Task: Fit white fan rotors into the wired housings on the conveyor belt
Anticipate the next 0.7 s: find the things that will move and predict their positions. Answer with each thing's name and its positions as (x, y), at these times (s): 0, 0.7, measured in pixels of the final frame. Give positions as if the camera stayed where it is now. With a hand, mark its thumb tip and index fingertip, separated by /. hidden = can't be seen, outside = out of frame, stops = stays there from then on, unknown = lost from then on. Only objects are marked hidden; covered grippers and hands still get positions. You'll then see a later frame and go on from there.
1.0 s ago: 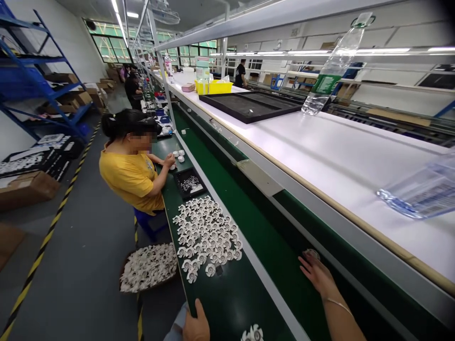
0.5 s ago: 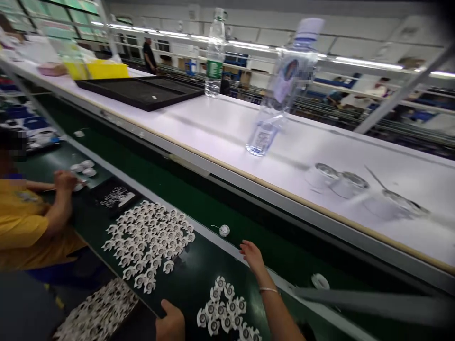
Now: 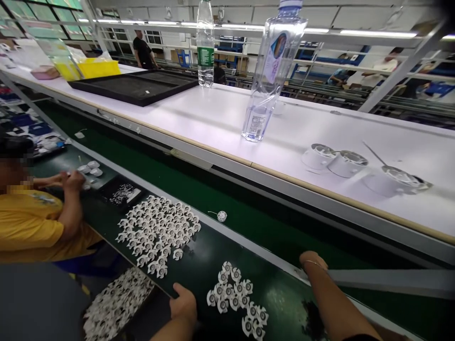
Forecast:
white wired fan housing: (255, 215) (279, 251)
right hand: (296, 245)/(301, 244) (276, 249)/(277, 247)

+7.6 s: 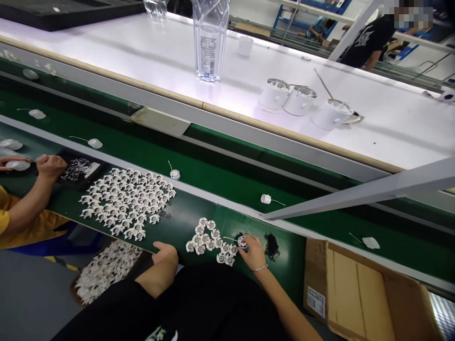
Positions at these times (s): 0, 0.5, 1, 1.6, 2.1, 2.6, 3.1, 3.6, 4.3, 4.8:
white wired fan housing: (242, 242) (236, 244) (237, 237) (235, 233) (200, 174) (188, 168) stops
white wired fan housing: (266, 199) (266, 199) (266, 199) (266, 199) (228, 193) (206, 189) (159, 172) (271, 233) (252, 279) (219, 232)
right hand: (241, 247)/(240, 245) (235, 247)/(236, 242) (239, 246)/(234, 239) (234, 245)/(235, 242) (220, 183)/(222, 178) (227, 197)/(228, 191) (220, 212)/(226, 191) (303, 255)/(248, 209) (243, 330)/(249, 238) (231, 244)/(232, 233)

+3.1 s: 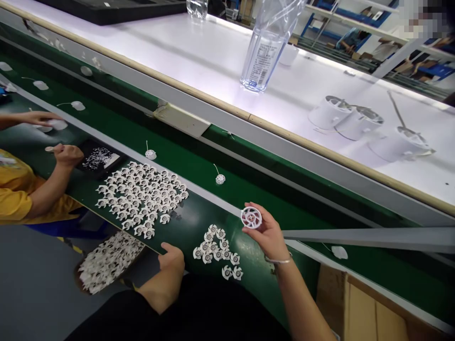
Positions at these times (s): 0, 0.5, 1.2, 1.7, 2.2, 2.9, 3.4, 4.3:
white wired fan housing: (251, 218) (309, 270) (282, 320) (261, 265) (256, 256) (251, 256) (248, 251) (231, 197)
right hand: (242, 228)/(248, 204) (387, 329)/(297, 244) outside/(315, 292) (242, 259)/(244, 247) (244, 254)/(247, 245) (245, 256)/(247, 246) (240, 260)/(242, 252) (262, 210)/(267, 208)

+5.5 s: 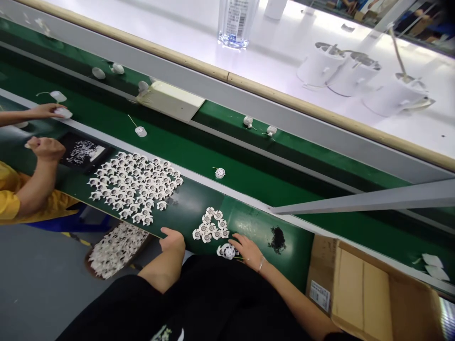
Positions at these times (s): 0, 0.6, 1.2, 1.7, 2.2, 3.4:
white wired fan housing: (227, 251) (238, 251) (232, 247) (240, 230) (249, 212) (233, 211)
left hand: (173, 228)/(166, 233) (170, 233)/(165, 240) (172, 233)/(168, 237) (171, 233)/(167, 238) (166, 232)/(164, 237) (177, 228)/(180, 236)

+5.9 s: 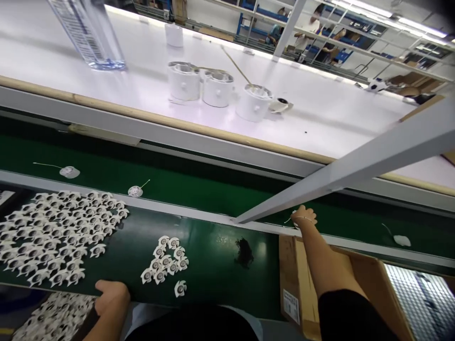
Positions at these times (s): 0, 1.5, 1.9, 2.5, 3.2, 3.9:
white wired fan housing: (296, 220) outside outside (84, 263) stops
white wired fan housing: hidden (256, 251) (256, 251) (256, 251) (217, 292) outside
right hand: (294, 209)/(300, 208) (196, 286)/(198, 276) (195, 287)/(197, 275) (227, 227)/(231, 224) unknown

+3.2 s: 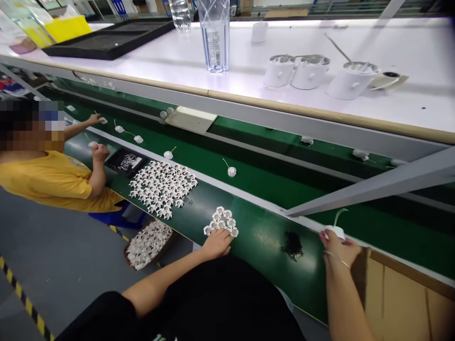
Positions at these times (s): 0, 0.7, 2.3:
white wired fan housing: (288, 232) (244, 247) hidden
left hand: (229, 249)/(234, 241) (233, 247)/(234, 236) (215, 231)/(209, 209)

